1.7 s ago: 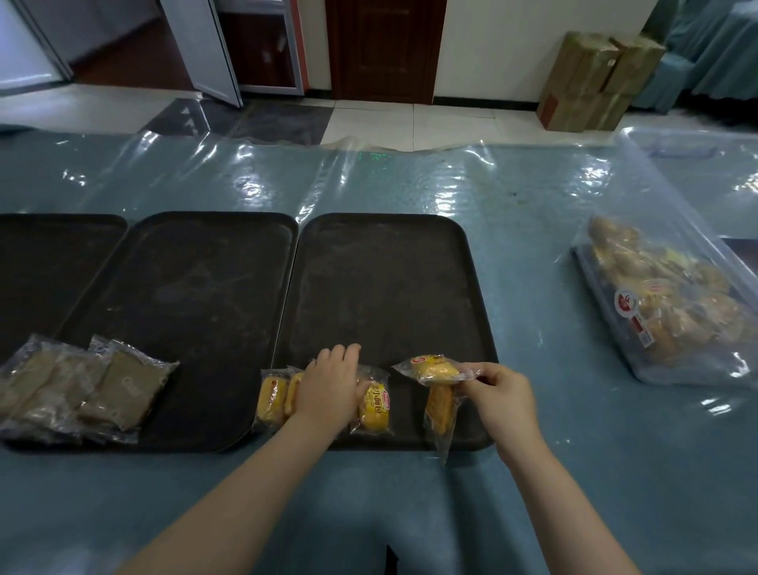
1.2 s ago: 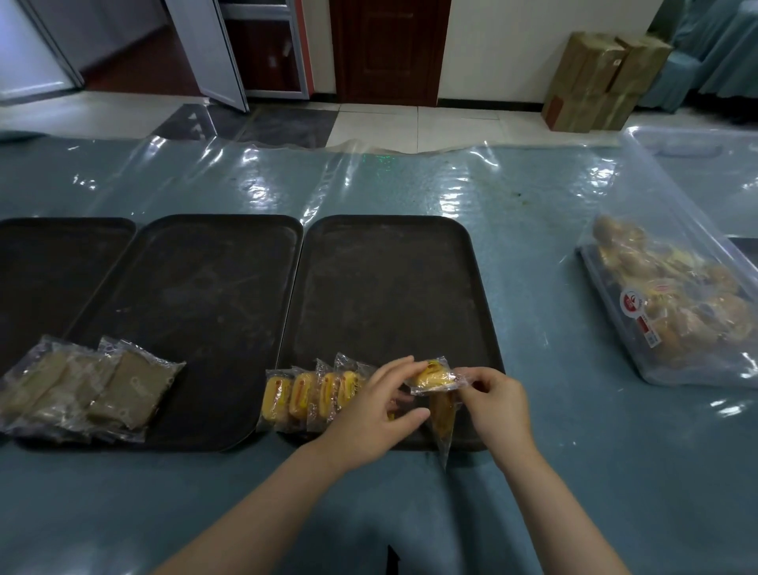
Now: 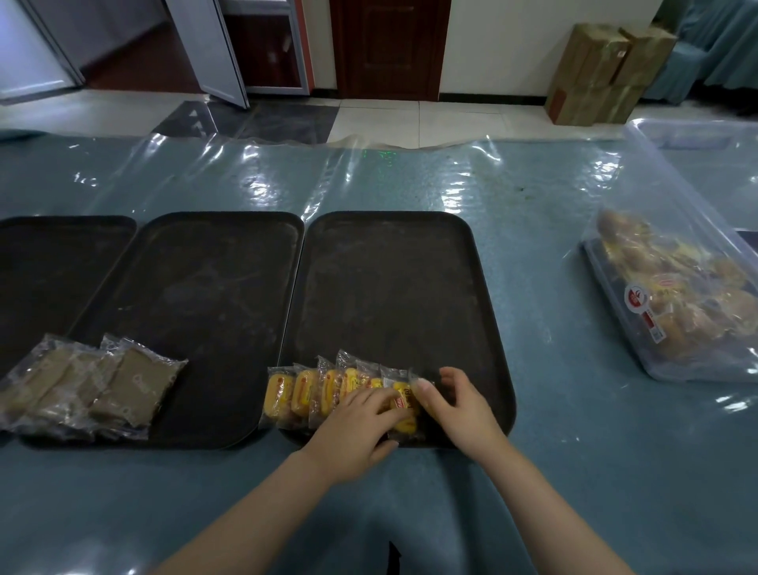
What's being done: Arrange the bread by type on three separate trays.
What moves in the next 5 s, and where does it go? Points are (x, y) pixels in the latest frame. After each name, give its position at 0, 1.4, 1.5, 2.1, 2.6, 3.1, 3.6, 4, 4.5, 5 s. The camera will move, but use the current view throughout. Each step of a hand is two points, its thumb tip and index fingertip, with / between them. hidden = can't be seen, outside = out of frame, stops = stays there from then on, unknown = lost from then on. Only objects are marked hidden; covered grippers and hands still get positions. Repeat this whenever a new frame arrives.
left hand: (398, 437)/(410, 405) (368, 420)/(377, 387) (361, 417)/(371, 385) (200, 394)/(223, 354) outside/(21, 357) outside outside outside outside outside
right hand: (420, 379)/(439, 368) (407, 418)/(427, 377) (407, 415)/(426, 375) (293, 362)/(326, 325) (68, 365)/(119, 322) outside outside outside outside outside

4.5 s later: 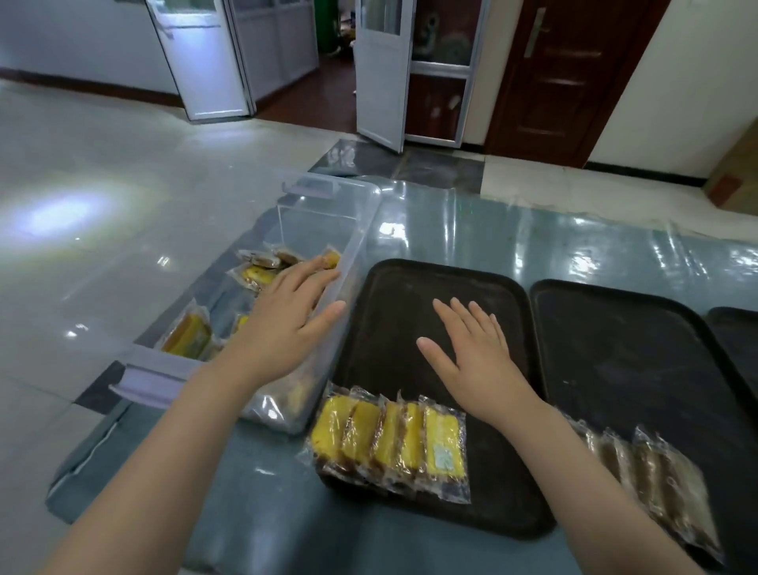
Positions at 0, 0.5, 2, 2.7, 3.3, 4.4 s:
wrapped yellow bread slice: hidden (265, 283) (265, 283) (265, 270) (236, 255) (268, 198)
wrapped yellow bread slice: hidden (302, 295) (302, 295) (307, 283) (309, 273) (356, 215)
wrapped brown bread slice: hidden hidden hidden (272, 250) hidden (236, 211)
wrapped brown bread slice: hidden hidden hidden (292, 257) hidden (355, 245)
left hand: (339, 299)/(337, 268) (249, 252)/(257, 229) (255, 284)/(267, 271) (260, 256)/(264, 260) (247, 223)/(247, 229) (250, 148)/(242, 169)
right hand: (424, 338)/(437, 296) (309, 259)/(332, 225) (288, 302)/(305, 289) (310, 271)/(310, 273) (302, 236)/(309, 246) (382, 175)/(370, 193)

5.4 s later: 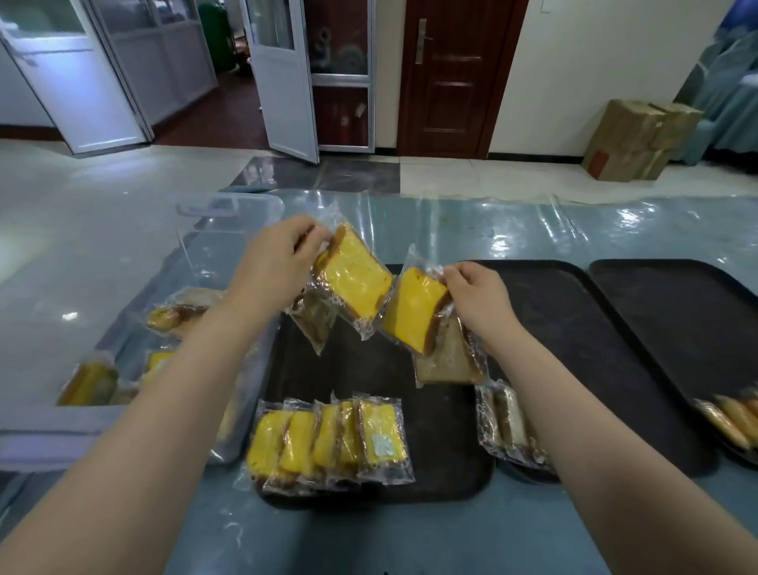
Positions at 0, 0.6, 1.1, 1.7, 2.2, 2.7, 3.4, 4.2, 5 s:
wrapped yellow bread slice: (354, 274) (362, 393) (330, 422) (330, 422) (332, 424) (343, 439) (378, 437) (429, 419) (412, 420)
wrapped yellow bread slice: (416, 309) (430, 400) (400, 426) (404, 441) (413, 451) (394, 432) (397, 435) stops
wrapped brown bread slice: (313, 315) (335, 449) (313, 480) (308, 485) (309, 485) (313, 494) (341, 480) (343, 465) (334, 475)
wrapped brown bread slice: (450, 353) (475, 425) hidden hidden hidden hidden (466, 479) (480, 472) (485, 474)
left hand: (323, 225)/(328, 245) (329, 357)/(340, 372) (298, 387)/(305, 404) (291, 391)/(306, 400) (289, 389)/(305, 401) (309, 394)/(324, 408) (359, 384)/(366, 403) (360, 387)/(356, 392) (351, 396)/(347, 402)
right hand: (449, 267)/(445, 291) (433, 354)/(432, 363) (407, 456)/(414, 449) (393, 449)/(407, 407) (392, 459)/(404, 413) (387, 451)/(379, 389) (396, 422)/(398, 428) (459, 426)/(456, 438) (447, 426)/(442, 419)

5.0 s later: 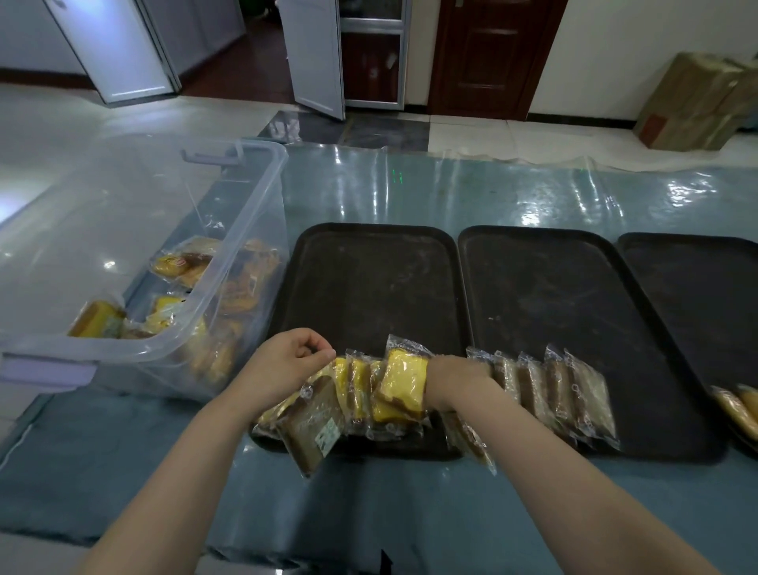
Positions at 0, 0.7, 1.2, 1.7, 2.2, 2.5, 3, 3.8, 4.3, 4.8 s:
wrapped yellow bread slice: (403, 381) (415, 382) (422, 394) (429, 409) stops
wrapped brown bread slice: (311, 424) (280, 400) (264, 397) (292, 385) (419, 351) (539, 337) (651, 344) (691, 370) (692, 352) (654, 391)
wrapped brown bread slice: (469, 439) (435, 386) (413, 354) (413, 346) (489, 317) (570, 317) (625, 388) (610, 393) stops
left hand: (335, 351)/(331, 357) (311, 335)/(310, 338) (302, 336)/(301, 339) (325, 329)/(318, 328) (414, 311)/(412, 307) (501, 305)/(507, 300) (587, 314)/(597, 310) (617, 339)/(630, 341) (655, 354)/(660, 354) (631, 389)/(640, 389)
right hand: (436, 390)/(433, 383) (402, 304)/(419, 303) (415, 370)/(414, 364) (412, 352)/(411, 356) (506, 315)/(498, 299) (596, 316)/(580, 304) (645, 379)/(633, 369) (629, 392)/(617, 383) (650, 377)/(640, 365) (661, 406)/(660, 383)

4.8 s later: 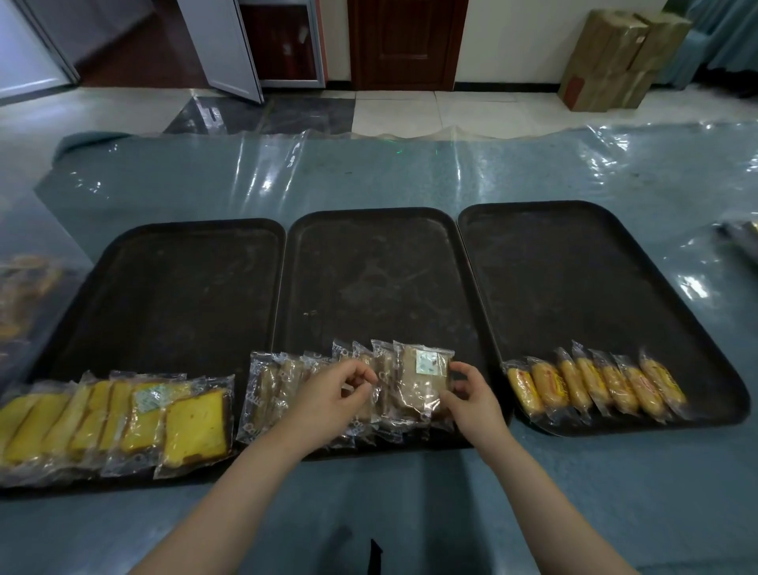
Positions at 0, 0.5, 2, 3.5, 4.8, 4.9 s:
wrapped yellow bread slice: (195, 428) (195, 428) (182, 417) (91, 392) stops
left hand: (371, 385)/(378, 384) (349, 385)/(356, 381) (40, 422)/(46, 419) outside outside outside
right hand: (441, 391)/(448, 366) (440, 395)/(447, 367) (149, 450)/(179, 404) outside outside outside

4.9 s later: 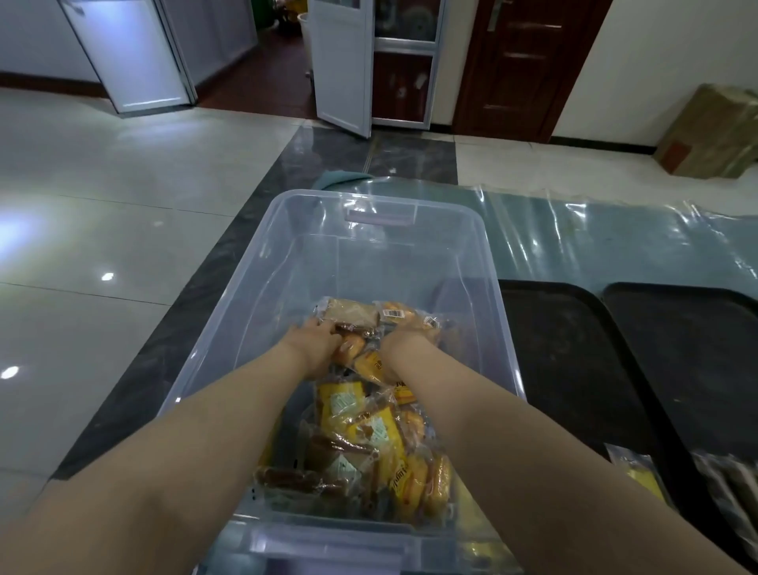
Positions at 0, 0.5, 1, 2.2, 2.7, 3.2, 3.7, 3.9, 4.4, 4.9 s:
small wrapped golden bun: hidden hidden (334, 340) (353, 304) (487, 282) (671, 380) (715, 461) (753, 469) outside outside
bunch of wrapped golden buns: (405, 320) (405, 320) (406, 322) (407, 302) (490, 286) (589, 365) (637, 450) (666, 463) outside outside
left hand: (330, 366)/(334, 347) (327, 365)/(333, 344) (317, 366)/(340, 346) (352, 298)/(362, 300) (473, 279)/(488, 288) (663, 390)/(675, 376) (708, 485)/(731, 481) (747, 495)/outside outside outside
right hand: (400, 373)/(398, 340) (373, 388)/(392, 356) (388, 352)/(384, 349) (426, 277)/(434, 285) (589, 275)/(588, 282) (736, 366)/(735, 374) outside outside outside outside

